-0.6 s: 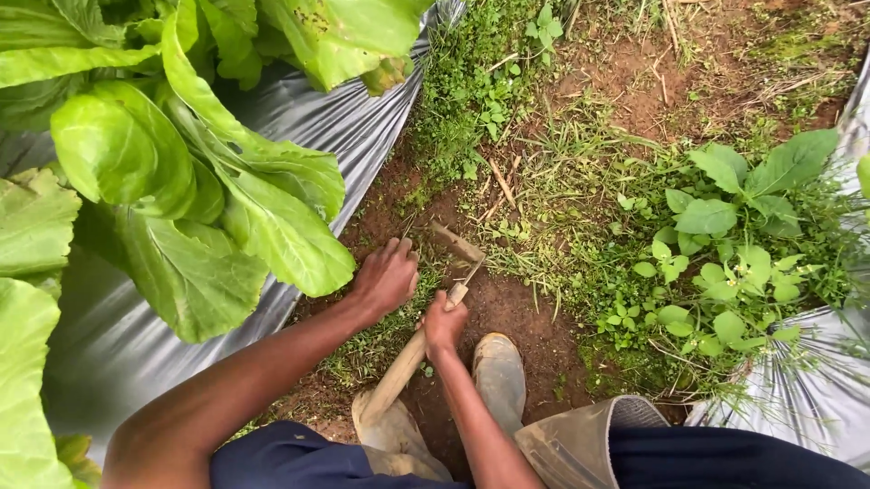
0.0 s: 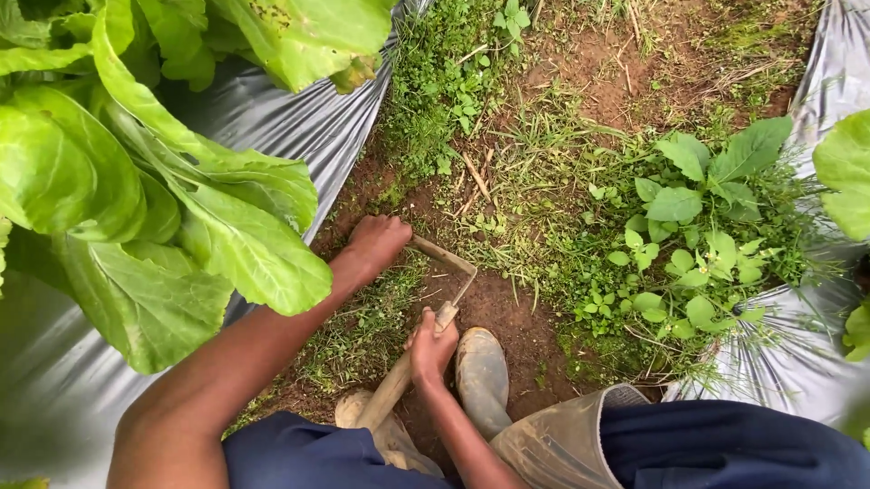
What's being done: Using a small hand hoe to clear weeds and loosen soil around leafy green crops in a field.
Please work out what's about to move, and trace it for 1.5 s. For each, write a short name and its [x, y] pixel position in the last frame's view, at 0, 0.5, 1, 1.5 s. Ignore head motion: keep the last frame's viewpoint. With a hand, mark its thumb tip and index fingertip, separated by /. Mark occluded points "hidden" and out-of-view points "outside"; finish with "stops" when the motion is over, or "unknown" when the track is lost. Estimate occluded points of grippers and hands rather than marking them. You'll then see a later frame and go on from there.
small hand hoe with wooden handle: [419, 348] [420, 324] [419, 320] [414, 329]
left hand: [388, 246]/[393, 251] [399, 274]/[416, 262] [401, 278]/[405, 276] [393, 281]/[402, 281]
right hand: [430, 313]/[424, 317] [435, 285]/[432, 295] [436, 279]/[433, 288] [429, 286]/[424, 296]

